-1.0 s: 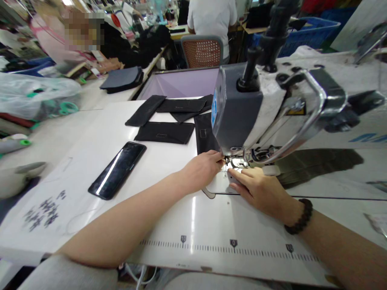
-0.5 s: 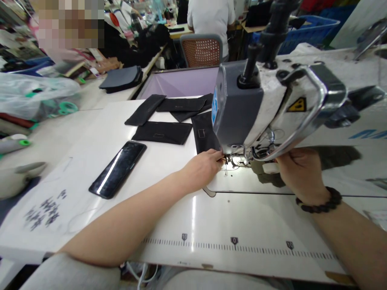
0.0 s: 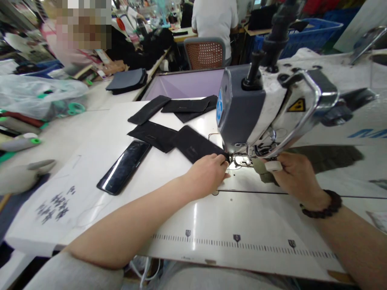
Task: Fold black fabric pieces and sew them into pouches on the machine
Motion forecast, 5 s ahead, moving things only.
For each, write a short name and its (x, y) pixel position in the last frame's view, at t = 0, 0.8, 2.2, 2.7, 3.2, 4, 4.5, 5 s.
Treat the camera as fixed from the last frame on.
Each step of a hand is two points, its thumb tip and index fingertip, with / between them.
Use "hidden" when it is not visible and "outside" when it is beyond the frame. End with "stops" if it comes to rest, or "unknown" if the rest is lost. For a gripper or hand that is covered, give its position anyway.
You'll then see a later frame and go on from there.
black fabric pouch: (198, 147) (197, 172) (201, 125) stops
black and olive fabric piece: hidden hidden (307, 161) (292, 166) (296, 236) (220, 193) (218, 196) (217, 196)
left hand: (230, 177)/(225, 170) (225, 193)/(229, 187) (200, 144)/(205, 143) unknown
right hand: (263, 159)/(267, 173) (238, 194)/(235, 187) (279, 169)/(280, 171) (297, 152)/(293, 155) outside (257, 200)/(265, 173) (250, 203)/(245, 191) (248, 200)/(245, 189)

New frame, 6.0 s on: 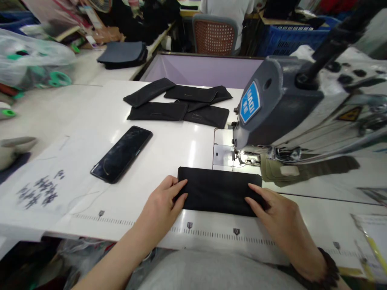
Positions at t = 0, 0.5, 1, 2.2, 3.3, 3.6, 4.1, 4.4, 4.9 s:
black and olive fabric piece: (220, 191) (219, 191) (221, 194) (218, 191) (224, 150) (224, 150) (224, 148) (224, 147) (222, 137)
left hand: (185, 192)/(191, 182) (187, 190)/(190, 182) (191, 193)/(203, 185) (194, 200)/(206, 189) (235, 168)/(234, 155) (234, 166)/(235, 154) (234, 165)/(234, 154) (233, 179)/(232, 177) (233, 168)/(230, 168)
right hand: (251, 195)/(249, 185) (252, 193)/(248, 185) (249, 197)/(230, 186) (225, 209)/(226, 185) (244, 186)/(238, 175) (244, 185)/(238, 174) (243, 182)/(238, 171) (244, 192)/(237, 181) (242, 182)/(238, 170)

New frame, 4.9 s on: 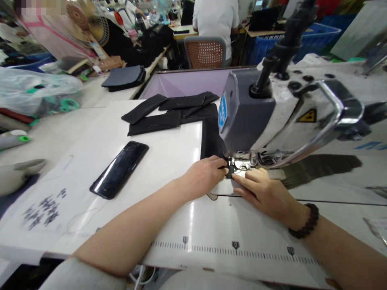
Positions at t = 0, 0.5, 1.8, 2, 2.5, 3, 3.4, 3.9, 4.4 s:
black and olive fabric piece: (213, 145) (212, 139) (208, 137) (199, 148) (196, 182) (196, 168) (196, 155) (196, 152) (183, 145)
left hand: (227, 176)/(225, 176) (227, 169)/(225, 168) (226, 169)/(224, 164) (229, 178)/(224, 172) (226, 204)/(228, 197) (222, 188)/(229, 180) (224, 173)/(226, 170) (223, 170)/(227, 166) (176, 156)/(188, 123)
right hand: (237, 189)/(233, 177) (236, 185)/(232, 172) (236, 185)/(232, 174) (239, 184)/(234, 174) (239, 209)/(235, 199) (236, 195)/(233, 183) (235, 189)/(233, 178) stops

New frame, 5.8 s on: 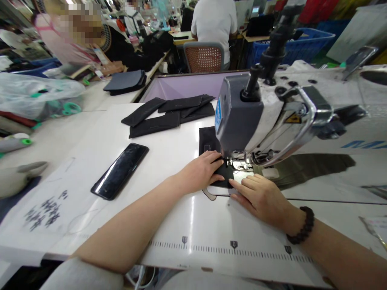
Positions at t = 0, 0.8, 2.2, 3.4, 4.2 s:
black and olive fabric piece: (213, 156) (214, 155) (193, 173) (196, 161) (196, 154)
left hand: (224, 178)/(224, 162) (224, 189)/(229, 184) (228, 192)/(222, 192) (222, 179)/(225, 174) (215, 170)/(217, 165)

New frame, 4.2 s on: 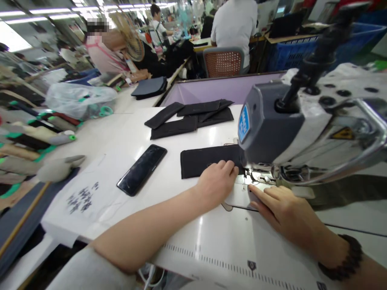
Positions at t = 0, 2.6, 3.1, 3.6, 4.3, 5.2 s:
black and olive fabric piece: (213, 160) (212, 129) stops
black and olive fabric piece: hidden (333, 186) (339, 188) outside (284, 286) (224, 221)
right hand: (255, 204)/(250, 188) (361, 194)/(353, 191) (375, 216)/(362, 207) outside outside (297, 255)/(270, 228)

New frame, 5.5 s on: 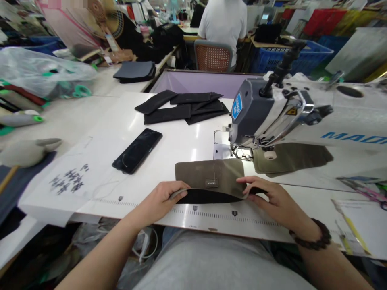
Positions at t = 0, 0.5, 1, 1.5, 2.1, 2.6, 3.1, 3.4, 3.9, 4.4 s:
black and olive fabric piece: (212, 180) (217, 184) (219, 184) (220, 185) (219, 184) (218, 183) (215, 182) (214, 182) (215, 181) (217, 185)
left hand: (187, 190)/(193, 192) (182, 187)/(179, 163) (185, 180)/(191, 175) (185, 178)/(191, 174) (184, 177)/(190, 173) (184, 176)/(190, 173) (186, 175)/(190, 172) (186, 175)/(190, 172) (189, 174)/(191, 172) (192, 177)/(202, 173)
right hand: (250, 197)/(243, 190) (243, 188)/(244, 181) (242, 190)/(239, 179) (240, 192)/(238, 180) (240, 193)/(239, 180) (238, 188)/(237, 179) (241, 187)/(236, 179) (241, 186)/(237, 178) (244, 181)/(238, 177) (242, 180)/(238, 179)

